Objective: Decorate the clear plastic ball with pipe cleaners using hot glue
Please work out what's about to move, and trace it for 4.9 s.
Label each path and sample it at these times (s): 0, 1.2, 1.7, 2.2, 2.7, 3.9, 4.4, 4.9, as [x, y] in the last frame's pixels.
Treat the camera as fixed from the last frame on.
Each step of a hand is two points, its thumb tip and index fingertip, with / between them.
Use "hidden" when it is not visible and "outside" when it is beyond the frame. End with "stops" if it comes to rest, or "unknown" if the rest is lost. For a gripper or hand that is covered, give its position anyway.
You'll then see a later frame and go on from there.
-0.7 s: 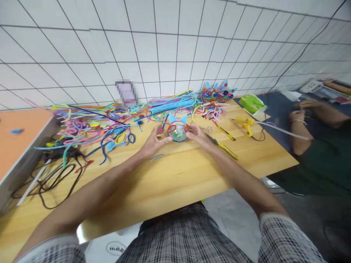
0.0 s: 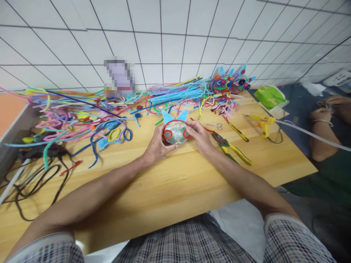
clear plastic ball with blue ears and red trim: [176, 132] [173, 133] [173, 133] [173, 134] [173, 134] [177, 118] stops
left hand: [178, 146]/[168, 124] [177, 145]/[166, 126] [177, 145]/[166, 126] [177, 147]/[165, 125] [177, 146]/[166, 126] [174, 153]/[177, 158] [174, 151]/[178, 155] [173, 150]/[181, 153]
right hand: [184, 127]/[185, 124] [182, 138]/[180, 124] [182, 137]/[181, 124] [183, 138]/[181, 125] [196, 126]/[198, 130] [179, 153]/[179, 158] [177, 149]/[178, 150] [176, 149]/[178, 149]

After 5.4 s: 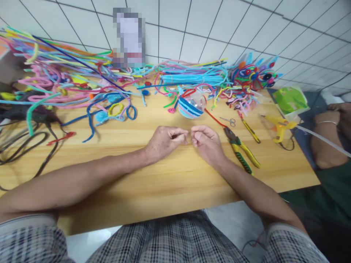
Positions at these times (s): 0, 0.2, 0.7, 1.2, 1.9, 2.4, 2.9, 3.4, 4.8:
clear plastic ball with blue ears and red trim: [192, 103] [192, 103] [192, 103] [192, 103] [192, 103] [192, 103] [192, 103] [191, 106] [184, 125]
left hand: [182, 137]/[187, 142] [186, 139]/[190, 142] [182, 141]/[182, 147] [183, 142]/[185, 145] [183, 141]/[185, 147] [201, 170]/[214, 158] [197, 133]/[197, 142] [190, 100]/[184, 103] [189, 139]/[179, 118]
right hand: [192, 134]/[191, 131] [189, 136]/[193, 132] [187, 139]/[189, 135] [188, 140]/[185, 136] [185, 138]/[187, 134] [178, 140]/[177, 133] [181, 152]/[177, 153] [200, 101]/[196, 105] [189, 136]/[197, 115]

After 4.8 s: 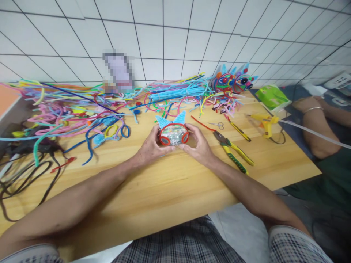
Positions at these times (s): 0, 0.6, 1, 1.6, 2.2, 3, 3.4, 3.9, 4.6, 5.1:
clear plastic ball with blue ears and red trim: [173, 135] [172, 135] [172, 135] [173, 136] [173, 136] [170, 132] [159, 119] [156, 117] [173, 131] [175, 132]
yellow and green pliers: [229, 148] [229, 148] [229, 148] [229, 148] [229, 148] [229, 148] [225, 149] [165, 135] [182, 141] [182, 141]
left hand: [178, 148]/[168, 130] [176, 150]/[166, 130] [176, 149]/[166, 127] [177, 149]/[167, 130] [176, 149]/[167, 130] [175, 144]/[164, 128] [167, 129]/[154, 118] [164, 125]/[150, 116] [178, 142]/[166, 129] [178, 141]/[172, 124]
right hand: [178, 145]/[183, 124] [177, 146]/[181, 125] [180, 144]/[182, 126] [192, 130]/[191, 127] [187, 132]/[186, 131] [214, 126]/[210, 124] [232, 152]/[229, 153] [170, 139]/[175, 132] [179, 150]/[183, 123] [181, 147]/[184, 123]

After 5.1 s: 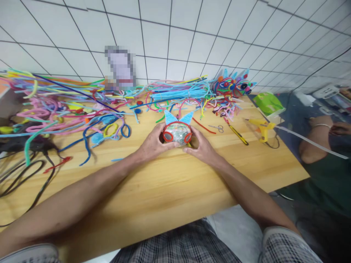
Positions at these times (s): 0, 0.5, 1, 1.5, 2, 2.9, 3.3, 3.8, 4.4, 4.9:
short light blue pipe cleaner: [117, 160] [117, 160] [117, 160] [117, 160] [117, 160] [117, 160] [117, 160] [117, 160] [123, 163] [163, 172]
left hand: [181, 143]/[174, 126] [181, 145]/[173, 124] [181, 146]/[171, 123] [179, 145]/[170, 124] [179, 144]/[172, 125] [179, 145]/[171, 123] [171, 136]/[160, 112] [217, 168]/[219, 165] [127, 163]/[132, 158] [158, 170]/[160, 172]
right hand: [182, 149]/[186, 125] [182, 145]/[185, 123] [182, 145]/[188, 123] [182, 145]/[187, 124] [182, 144]/[187, 124] [199, 134]/[194, 122] [242, 114]/[215, 117] [226, 223]/[200, 160] [169, 189]/[164, 182] [167, 178]/[162, 168]

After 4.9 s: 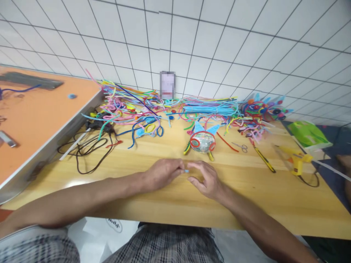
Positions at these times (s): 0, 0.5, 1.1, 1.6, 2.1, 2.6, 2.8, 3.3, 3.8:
short light blue pipe cleaner: [186, 171] [192, 167] [196, 168] [196, 171] [195, 167] [195, 171] [194, 172] [210, 172] hidden
left hand: [180, 169]/[182, 171] [194, 170]/[191, 174] [196, 172]/[191, 177] [196, 173]/[188, 179] [193, 170]/[188, 176] [192, 172]/[189, 176] [191, 172]/[187, 177] [196, 183]/[190, 187] [194, 172]/[184, 176]
right hand: [188, 177]/[187, 167] [194, 170]/[194, 171] [198, 167]/[198, 173] [198, 167]/[198, 173] [196, 168]/[197, 173] [195, 167]/[197, 174] [194, 169]/[196, 174] [217, 170]/[217, 175] [231, 151]/[232, 152]

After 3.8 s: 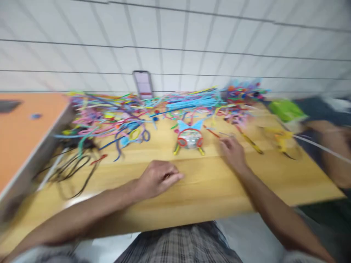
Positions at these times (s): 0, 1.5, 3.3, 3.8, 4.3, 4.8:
long dark blue pipe cleaner: [109, 144] [110, 124] [168, 160] [171, 183] [206, 175] [209, 172]
bent dark blue pipe cleaner: [117, 140] [106, 132] [125, 142] stops
left hand: [182, 174]/[173, 179] [117, 123]/[112, 128] [121, 128]/[115, 123] [163, 152]/[160, 153] [199, 167]/[195, 169] [199, 173]/[196, 177]
right hand: [218, 141]/[219, 143] [223, 143]/[223, 142] [183, 180]/[186, 183] [195, 193]/[198, 198] [206, 177]/[202, 171] [212, 168]/[208, 169]

